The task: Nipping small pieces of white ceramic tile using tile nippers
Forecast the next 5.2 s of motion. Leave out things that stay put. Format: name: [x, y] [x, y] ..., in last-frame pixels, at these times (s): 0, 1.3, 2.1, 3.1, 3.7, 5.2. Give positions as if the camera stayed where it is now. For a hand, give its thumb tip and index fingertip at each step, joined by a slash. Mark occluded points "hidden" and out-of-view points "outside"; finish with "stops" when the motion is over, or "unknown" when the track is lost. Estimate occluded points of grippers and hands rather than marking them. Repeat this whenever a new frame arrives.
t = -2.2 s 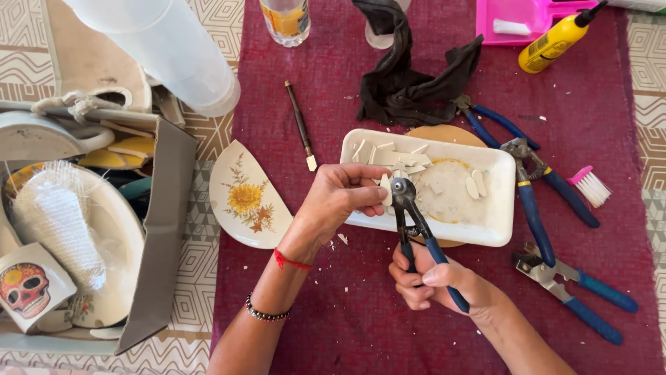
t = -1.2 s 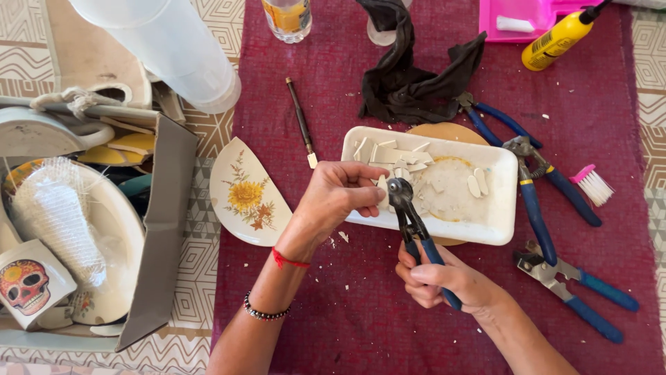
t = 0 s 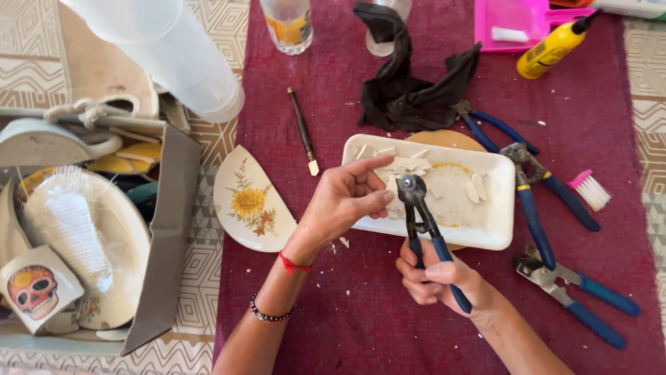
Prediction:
wheeled tile nippers with blue handles: [420, 224] [435, 219] [366, 273] [364, 269] [375, 302] [528, 225]
small petal-shaped white ceramic piece: [392, 191] [404, 177] hidden [491, 186] stops
left hand: [392, 197]/[394, 160] [387, 179]/[385, 146] [401, 168]/[402, 161] [410, 189]/[412, 128] [330, 160]/[353, 138] [396, 173]/[384, 158]
right hand: [426, 274]/[417, 265] [437, 276]/[421, 261] [398, 325]/[385, 308] [392, 323]/[381, 307] [397, 340]/[376, 313] [479, 267]/[477, 245]

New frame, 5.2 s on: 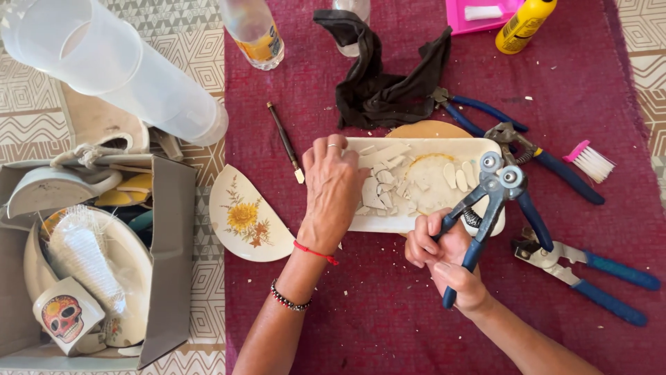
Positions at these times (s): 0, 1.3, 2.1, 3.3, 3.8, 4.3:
wheeled tile nippers with blue handles: [480, 214] [398, 226] [396, 228] [392, 231] [391, 232] [427, 215]
angular white ceramic shard: hidden [360, 189] [359, 188] [357, 190] [355, 171] [348, 191]
left hand: [366, 172]/[351, 160] [366, 185]/[362, 179] [359, 190]/[358, 181] [354, 193]/[355, 187] [366, 177]/[356, 168] [350, 188]/[362, 200]
right hand: [433, 261]/[435, 239] [397, 274]/[388, 262] [401, 279]/[389, 265] [399, 284]/[392, 270] [391, 287]/[389, 271] [416, 273]/[400, 254]

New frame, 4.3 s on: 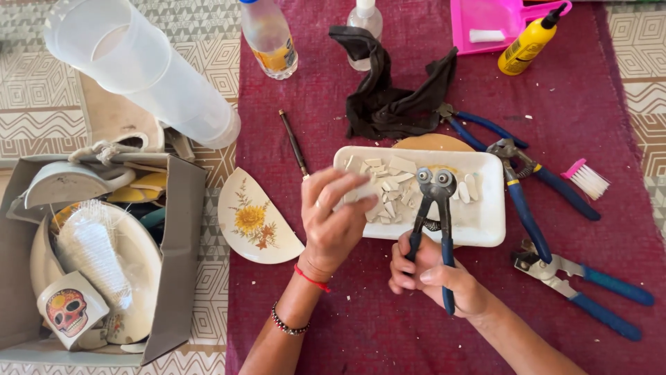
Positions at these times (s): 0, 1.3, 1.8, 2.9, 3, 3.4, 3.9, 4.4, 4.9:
wheeled tile nippers with blue handles: [433, 221] [414, 224] [411, 224] [404, 229] [404, 229] [402, 232] stops
angular white ceramic shard: [359, 195] [363, 185] [367, 183] [367, 192] [368, 192] [371, 196] [372, 197] [367, 194] [362, 188]
left hand: [361, 192]/[371, 204] [371, 190]/[352, 174] [364, 185]/[361, 172] [369, 190]/[366, 168] [369, 191]/[366, 168] [371, 194]/[370, 171] [372, 195]/[371, 174] [366, 189]/[364, 174] [359, 185]/[353, 175]
right hand: [421, 276]/[406, 258] [413, 274]/[393, 259] [410, 275]/[391, 261] [402, 280]/[385, 264] stops

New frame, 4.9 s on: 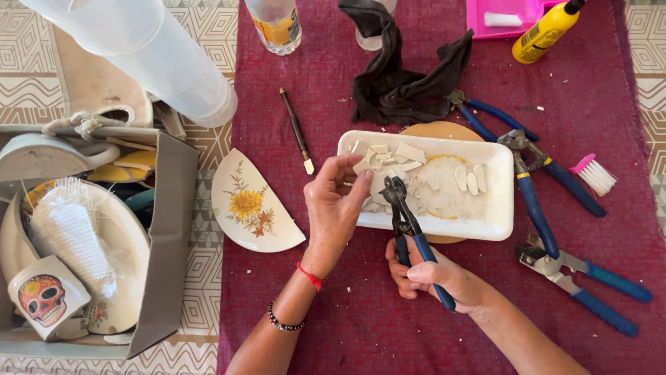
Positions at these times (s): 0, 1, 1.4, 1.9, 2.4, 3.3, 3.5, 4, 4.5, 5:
right hand: [410, 276]/[389, 259] [409, 276]/[392, 263] [404, 275]/[400, 268] stops

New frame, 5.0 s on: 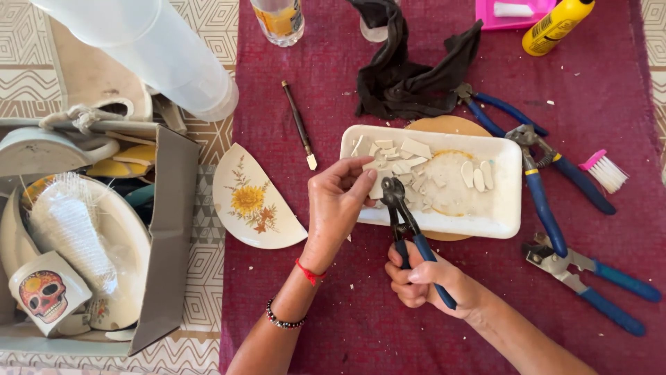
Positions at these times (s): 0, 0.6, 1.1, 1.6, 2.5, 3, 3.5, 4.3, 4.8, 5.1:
wheeled tile nippers with blue handles: [406, 225] [406, 225] [404, 226] [404, 228] [407, 224] [407, 224] [406, 226] [415, 215] stops
left hand: [373, 171]/[374, 161] [375, 175]/[379, 163] [376, 176]/[380, 166] [375, 177]/[380, 169] [375, 176]/[381, 172] [380, 178]/[386, 171] [380, 178]/[385, 172] [372, 169]/[378, 161] [380, 175]/[381, 166] [379, 174]/[381, 170]
right hand: [409, 278]/[403, 265] [413, 276]/[394, 266] [409, 280]/[399, 267] [408, 281]/[401, 267] [412, 277]/[398, 265] [412, 278]/[398, 266] [407, 277]/[402, 265] [418, 266]/[405, 253] stops

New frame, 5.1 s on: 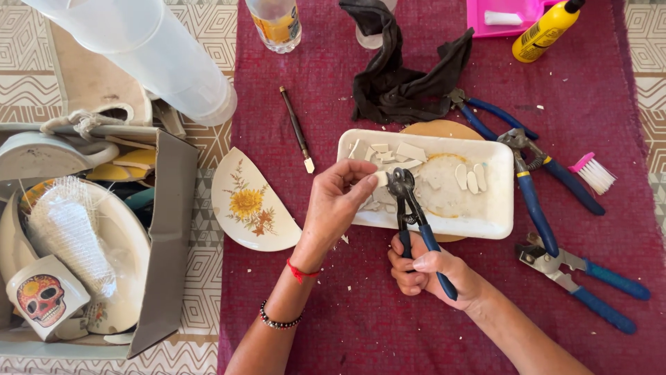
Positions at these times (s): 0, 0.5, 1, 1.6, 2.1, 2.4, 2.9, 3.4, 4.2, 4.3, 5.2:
left hand: [376, 178]/[377, 173] [380, 182]/[378, 177] [381, 183]/[379, 180] [379, 185]/[380, 182] [379, 184]/[378, 181] [377, 182]/[376, 181] [377, 182]/[376, 179] [375, 183]/[375, 180] [379, 183]/[367, 162] [378, 183]/[383, 169] [381, 183]/[381, 178]
right hand: [414, 266]/[401, 254] [412, 276]/[397, 261] [411, 277]/[396, 263] [408, 278]/[403, 264] [399, 269]/[404, 260] [409, 276]/[395, 263] [396, 271]/[402, 265] [397, 271]/[402, 264] [414, 268]/[402, 257] [411, 271]/[403, 260] [409, 274]/[399, 263]

